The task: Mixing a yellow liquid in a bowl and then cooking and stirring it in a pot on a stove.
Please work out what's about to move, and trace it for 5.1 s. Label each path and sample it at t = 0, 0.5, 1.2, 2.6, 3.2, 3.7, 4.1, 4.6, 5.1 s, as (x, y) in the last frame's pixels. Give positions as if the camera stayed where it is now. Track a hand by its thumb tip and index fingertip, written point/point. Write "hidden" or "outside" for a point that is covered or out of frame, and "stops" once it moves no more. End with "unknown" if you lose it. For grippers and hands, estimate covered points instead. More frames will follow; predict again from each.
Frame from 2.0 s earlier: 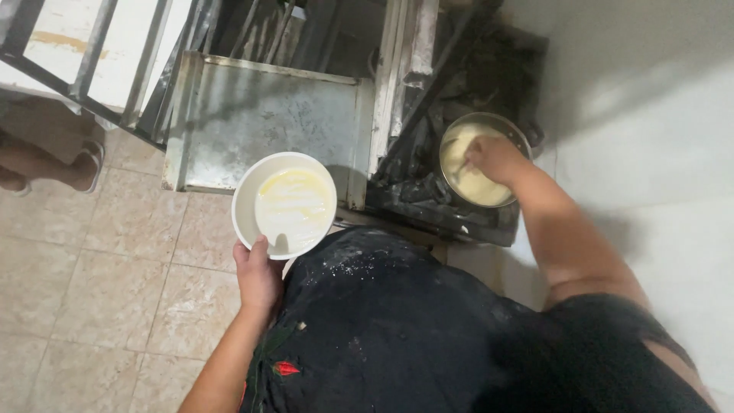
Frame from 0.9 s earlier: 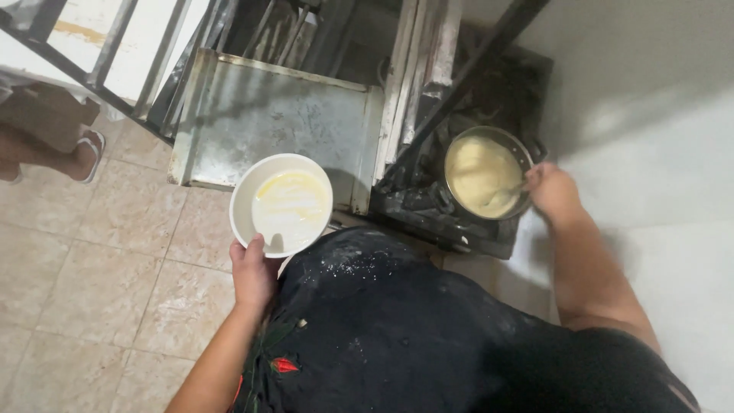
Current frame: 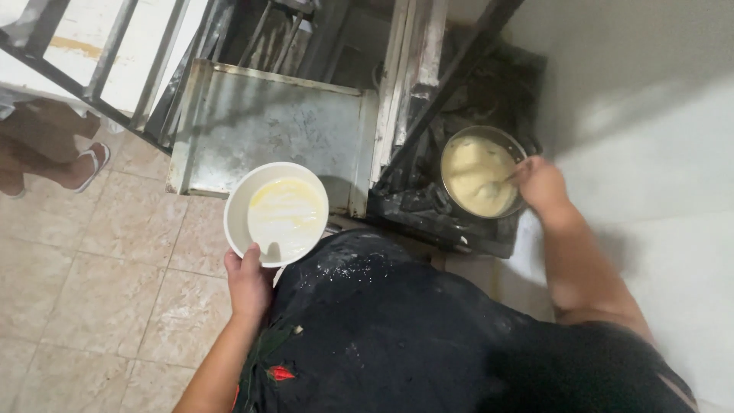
metal spoon: (499, 184) (511, 162) (511, 174) (460, 171) (462, 188) (462, 180) (470, 151) (472, 155) (472, 166)
right hand: (517, 166)/(520, 163) (526, 159)/(526, 160) (527, 166)/(528, 167) (480, 166)/(479, 167) (476, 176)/(478, 171) (474, 173)/(477, 167) (488, 154)/(489, 150) (488, 154)/(488, 153) (494, 164)/(495, 162)

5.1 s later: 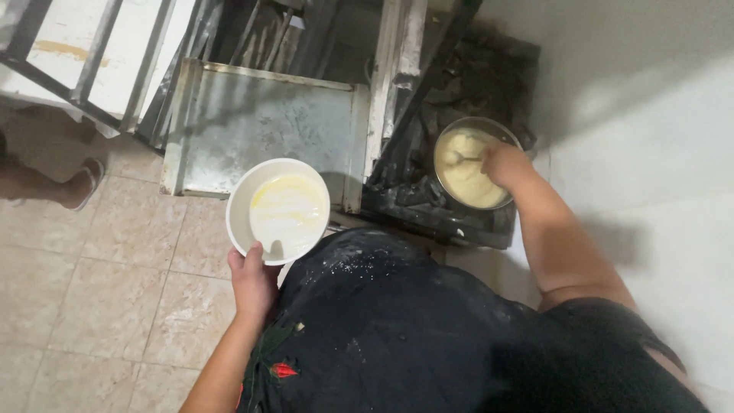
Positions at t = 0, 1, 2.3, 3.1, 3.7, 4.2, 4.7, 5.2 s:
white plastic bowl: (278, 211) (279, 213) (291, 167) stops
metal spoon: (466, 159) (476, 193) (489, 173) (469, 178) (491, 197) (475, 171) (459, 144) (493, 193)
left hand: (255, 244)/(246, 241) (254, 243)/(245, 239) (280, 186)/(254, 192) (281, 198)/(248, 200) (273, 214)/(241, 209) (267, 223)/(242, 219) stops
right hand: (488, 157)/(489, 156) (494, 178)/(499, 182) (505, 171)/(509, 176) (492, 184)/(495, 188) (507, 178)/(513, 187) (463, 135)/(465, 145) (471, 141)/(478, 147) (497, 181)/(505, 183)

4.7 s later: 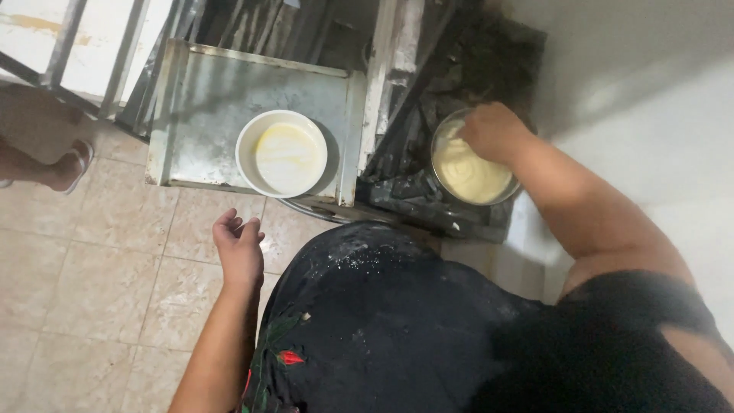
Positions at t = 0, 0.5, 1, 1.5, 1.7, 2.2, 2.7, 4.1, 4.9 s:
metal spoon: (455, 138) (488, 187) (500, 155) (498, 148) (456, 164) (492, 178) (503, 169) (473, 187) (478, 198)
left hand: (254, 222)/(232, 215) (251, 223)/(234, 214) (254, 223)/(239, 214) (262, 225)/(249, 216) (265, 226)/(252, 216) (267, 225)/(255, 214) (270, 226)/(260, 214) (267, 222)/(265, 212) (263, 216)/(261, 204)
right hand: (468, 134)/(476, 141) (494, 176)/(502, 178) (512, 140)/(516, 147) (511, 150)/(515, 153) (474, 161)/(478, 161) (501, 171)/(508, 173) (516, 159)/(522, 169) (480, 179)/(485, 183) (492, 203)/(491, 205)

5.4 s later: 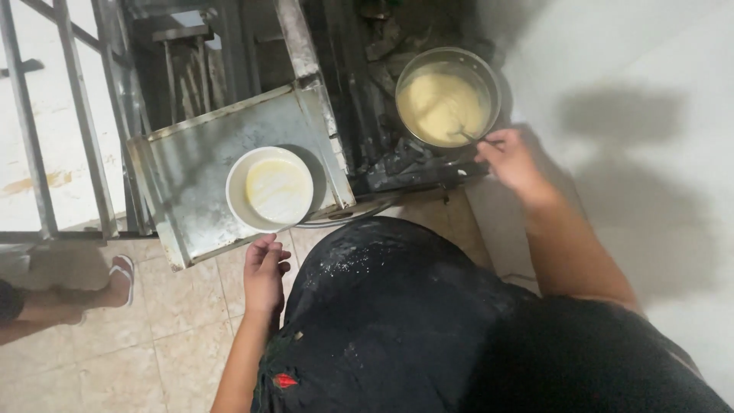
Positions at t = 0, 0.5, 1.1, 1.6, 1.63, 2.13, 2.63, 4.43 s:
metal pot with two black handles: (447, 98) (447, 98) (447, 98) (447, 98) (447, 98) (443, 101) (440, 104) (163, 271)
metal spoon: (466, 135) (467, 129) (467, 129) (467, 129) (467, 129) (467, 129) (462, 132) outside
left hand: (278, 248)/(274, 237) (263, 257)/(258, 247) (260, 260)/(255, 252) (363, 219)/(357, 205) (373, 213)/(366, 199) (414, 157)/(408, 167) (410, 161)/(402, 167) outside
right hand: (482, 146)/(489, 140) (447, 191)/(462, 183) (449, 185)/(447, 192) (506, 144)/(510, 161) (515, 130)/(518, 147) (478, 31)/(484, 39) (482, 34)/(485, 39) (202, 159)/(207, 160)

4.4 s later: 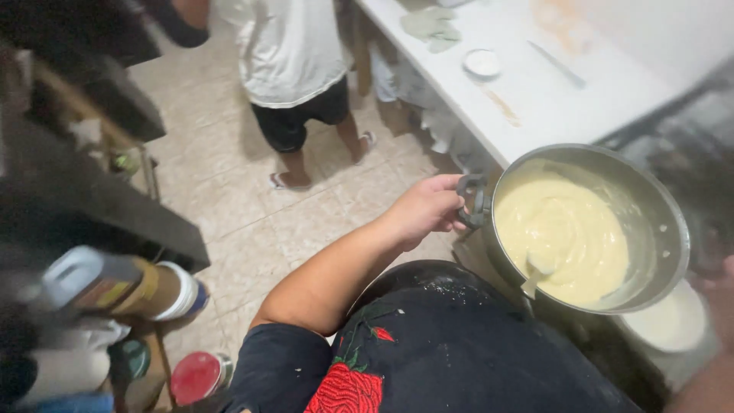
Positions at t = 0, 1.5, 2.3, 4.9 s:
metal pot with two black handles: (588, 228) outside outside hidden
metal spoon: (532, 279) outside outside hidden
left hand: (460, 204)/(477, 191) outside outside outside
right hand: (694, 236)/(685, 237) outside outside unknown

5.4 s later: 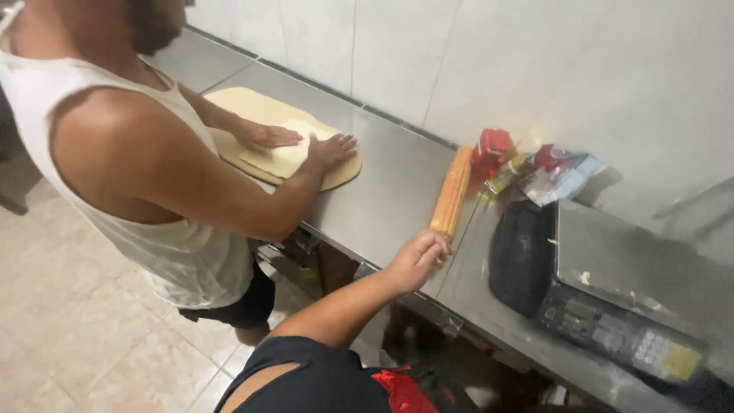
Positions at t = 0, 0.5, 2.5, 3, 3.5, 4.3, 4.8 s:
left hand: (441, 243)/(448, 251) (482, 220)/(489, 217) outside (23, 188)/(30, 190) (99, 131)/(101, 127) outside unknown

